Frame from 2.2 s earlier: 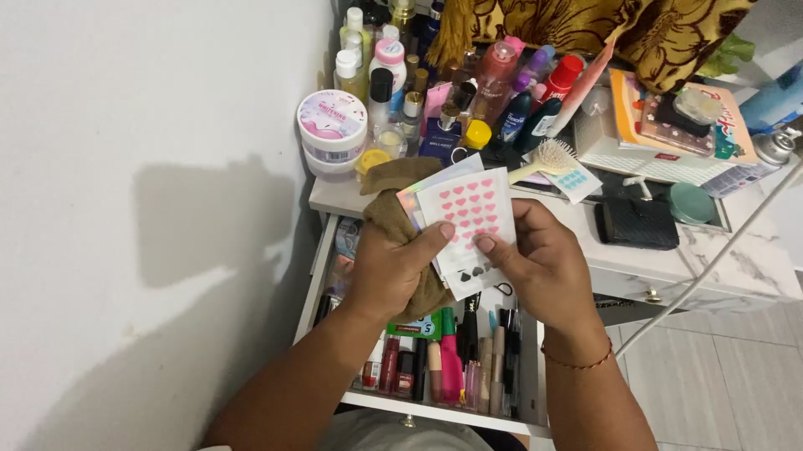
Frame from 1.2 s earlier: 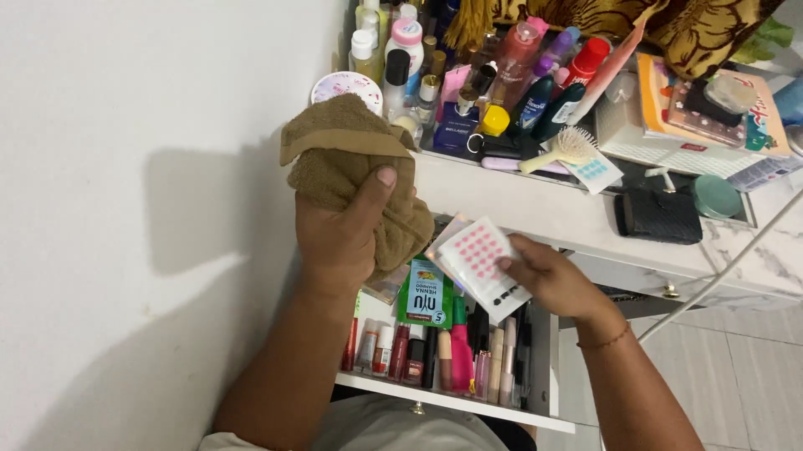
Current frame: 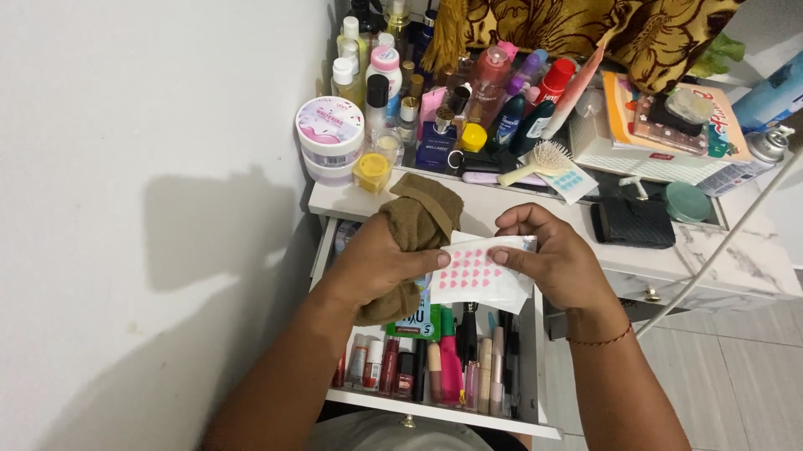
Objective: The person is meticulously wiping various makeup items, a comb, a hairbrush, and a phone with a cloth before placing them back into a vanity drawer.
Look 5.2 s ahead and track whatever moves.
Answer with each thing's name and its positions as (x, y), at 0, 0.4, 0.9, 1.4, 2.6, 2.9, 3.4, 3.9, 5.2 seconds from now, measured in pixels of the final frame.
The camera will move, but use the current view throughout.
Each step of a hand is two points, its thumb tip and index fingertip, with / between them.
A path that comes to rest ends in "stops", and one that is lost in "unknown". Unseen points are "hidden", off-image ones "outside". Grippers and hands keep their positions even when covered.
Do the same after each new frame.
brown cloth: (412, 232) (398, 213) (408, 225) (417, 221) (350, 186) (343, 184) (343, 183) (354, 188) (380, 199)
stack of pink heart patch sheets: (479, 271) (462, 247) (467, 271) (482, 289) (432, 278) (428, 257) (421, 243) stops
left hand: (452, 251)/(452, 222) (421, 222)/(422, 207) (438, 234)/(440, 207) (445, 250)/(448, 222) (383, 180)/(389, 204) (378, 177)/(381, 202) (380, 181)/(383, 210) (382, 186)/(387, 217) (396, 185)/(411, 202)
right hand: (492, 255)/(499, 222) (497, 245)/(495, 227) (499, 256)/(506, 219) (507, 255)/(501, 227) (471, 268)/(470, 266) (472, 249)/(479, 250) (467, 292)/(493, 249) (430, 300)/(428, 280) (501, 194)/(505, 179)

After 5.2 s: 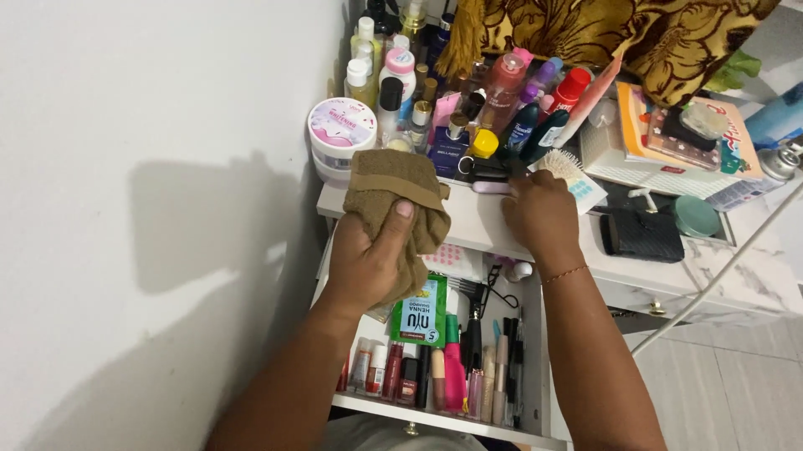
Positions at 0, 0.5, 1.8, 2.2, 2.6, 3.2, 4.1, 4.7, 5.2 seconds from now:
brown cloth: (395, 207) (410, 229) (358, 190) (380, 187) (394, 242) (397, 220) (407, 255) (393, 250) (411, 269)
blue patch sheet: (583, 190) hidden (591, 184) (569, 161) (446, 219) (492, 210) (482, 307) (447, 251) (436, 246)
left hand: (413, 193)/(426, 210) (400, 190)/(413, 214) (352, 195)/(340, 164) (370, 199)/(360, 165) (434, 216)/(420, 178) (435, 219)/(424, 193) (438, 271)/(434, 238) (398, 246)/(374, 208) (391, 244)/(358, 203)
right hand: (510, 201)/(515, 186) (551, 208)/(573, 175) (613, 184)/(618, 186) (623, 182)/(635, 182) (498, 223)/(508, 212) (538, 220)/(556, 216) (499, 335)/(523, 256) (532, 260)/(505, 279) (553, 264)/(555, 257)

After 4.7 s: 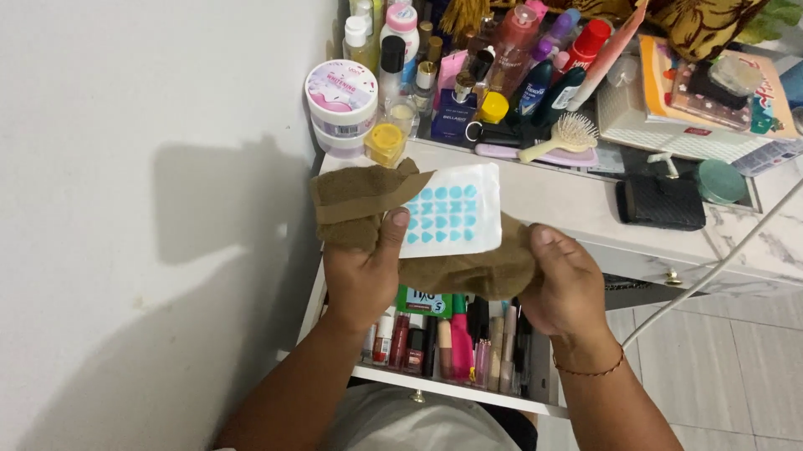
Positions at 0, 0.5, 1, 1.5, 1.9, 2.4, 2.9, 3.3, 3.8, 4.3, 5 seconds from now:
brown cloth: (395, 219) (414, 238) (411, 233) (406, 237) (407, 235) (414, 234) (398, 226) (378, 224) (333, 203) (330, 200) (335, 204)
blue patch sheet: (445, 213) (431, 207) (445, 262) (455, 263) (474, 262) (472, 257) (490, 263) (492, 257) (460, 257) (452, 231) (451, 230)
left hand: (400, 215)/(375, 176) (392, 212)/(358, 170) (430, 258)/(419, 216) (423, 258)/(422, 230) (418, 252)/(431, 213) (430, 259)/(430, 214) (425, 255)/(411, 205) (425, 243)/(416, 209) (353, 196)/(334, 166) (351, 195)/(325, 168) (357, 201)/(335, 178)
right hand: (540, 228)/(512, 248) (563, 232)/(565, 225) (439, 322)/(465, 234) (445, 363)/(485, 239) (448, 344)/(497, 223) (429, 357)/(442, 235) (569, 313)/(519, 214) (523, 245)/(518, 245) (504, 254)/(497, 268) (495, 236)/(506, 236) (457, 275)/(459, 259)

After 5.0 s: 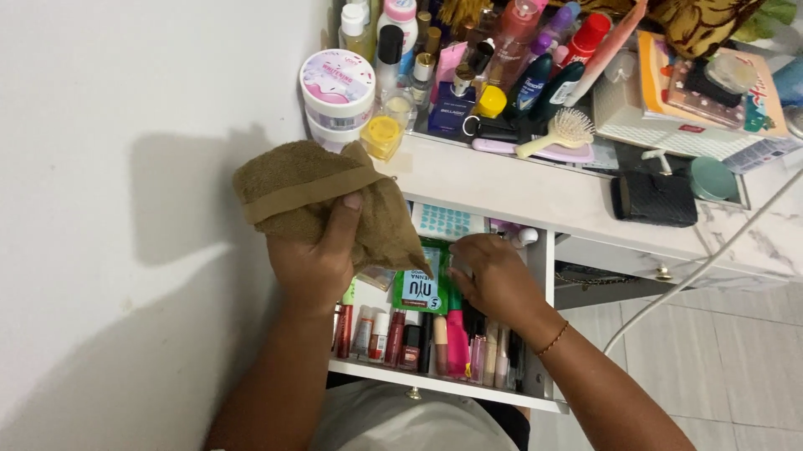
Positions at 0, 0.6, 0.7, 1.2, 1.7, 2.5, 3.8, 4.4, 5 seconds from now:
brown cloth: (329, 198) (341, 202) (345, 201) (361, 206) (413, 216) (389, 233) (409, 246) (443, 233) (466, 245)
white razor: (659, 159) hidden hidden hidden (502, 185) (403, 192) (438, 225) (504, 214) (530, 235)
gold-handled spoolie brush: hidden hidden hidden hidden hidden (522, 189) (544, 199) stops
left hand: (351, 195)/(329, 171) (355, 198)/(331, 161) (359, 199)/(339, 161) (384, 212)/(377, 178) (438, 228)/(443, 215) (405, 217)/(416, 218) (444, 253)/(440, 230) (500, 253)/(485, 256) (525, 280)/(517, 269)
right hand: (450, 269)/(452, 254) (649, 158)/(658, 180) (643, 158)/(657, 174) (636, 145)/(638, 158) (487, 215)/(521, 195) (529, 203)/(529, 183) (438, 289)/(440, 270) (518, 234)/(501, 228) (520, 246)/(516, 241)

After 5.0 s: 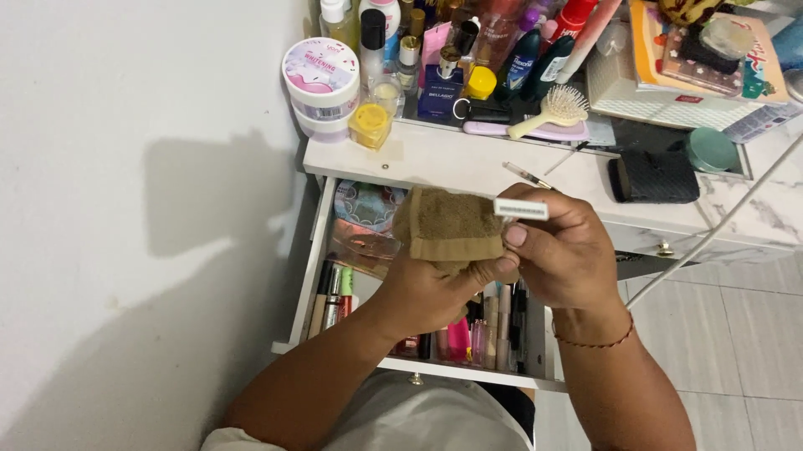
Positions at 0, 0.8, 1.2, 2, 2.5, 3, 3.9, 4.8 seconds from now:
brown cloth: (452, 228) (363, 195) (341, 192) (336, 185) (347, 191) (408, 222) (392, 223) (399, 220)
white razor: (517, 215) (520, 220) (502, 235) hidden hidden hidden hidden hidden
gold-handled spoolie brush: (527, 175) (527, 175) (527, 175) (527, 175) (514, 164) (503, 173) (463, 206) (489, 180)
left hand: (511, 260)/(505, 250) (422, 210)/(424, 204) (402, 205)/(397, 185) (384, 190)/(386, 172) (370, 195)/(366, 167) (408, 227)/(399, 194) (442, 227)/(436, 206) (437, 251)/(448, 233)
right hand: (508, 227)/(504, 223) (514, 226)/(524, 250) (499, 245)/(512, 250) (544, 216)/(541, 212) (524, 173)/(520, 164) (475, 230)/(471, 190) (448, 220)/(451, 207) (505, 182)/(513, 181)

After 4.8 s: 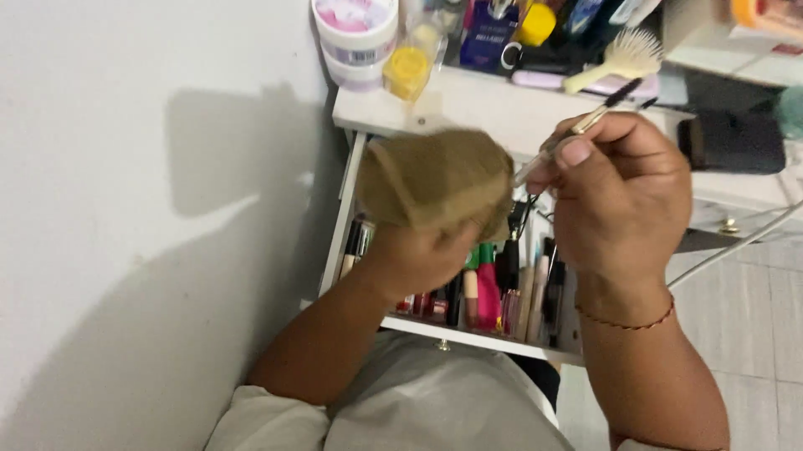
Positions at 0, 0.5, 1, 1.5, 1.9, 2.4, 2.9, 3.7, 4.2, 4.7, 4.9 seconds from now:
brown cloth: (437, 182) (322, 143) (317, 147) (331, 139) (329, 139) (362, 141) (442, 157) (455, 177) (465, 201) (478, 211) (479, 212)
gold-handled spoolie brush: (580, 129) (408, 251) hidden hidden hidden hidden hidden hidden hidden hidden hidden
thin clear-handled mascara wand: (642, 106) (642, 106) (642, 106) (642, 106) (642, 106) (642, 106) (585, 134) (505, 169) (530, 192) (590, 176) (593, 164)
left hand: (476, 217)/(490, 198) (371, 145)/(344, 114) (373, 147)/(366, 119) (394, 145)/(373, 115) (380, 144)/(361, 113) (404, 147)/(411, 112) (443, 116)/(450, 91) (485, 195)/(495, 182) (516, 228)/(519, 202) (520, 244)/(532, 217) (513, 244)/(529, 224)
right hand: (565, 141)/(574, 140) (407, 265)/(409, 279) (397, 267)/(415, 291) (412, 291)/(396, 291) (410, 295)/(384, 287) (577, 153)/(617, 113) (592, 174)/(595, 175) (508, 230)/(507, 214) (525, 210)/(525, 189) (600, 167)/(595, 174) (597, 174)/(589, 177)

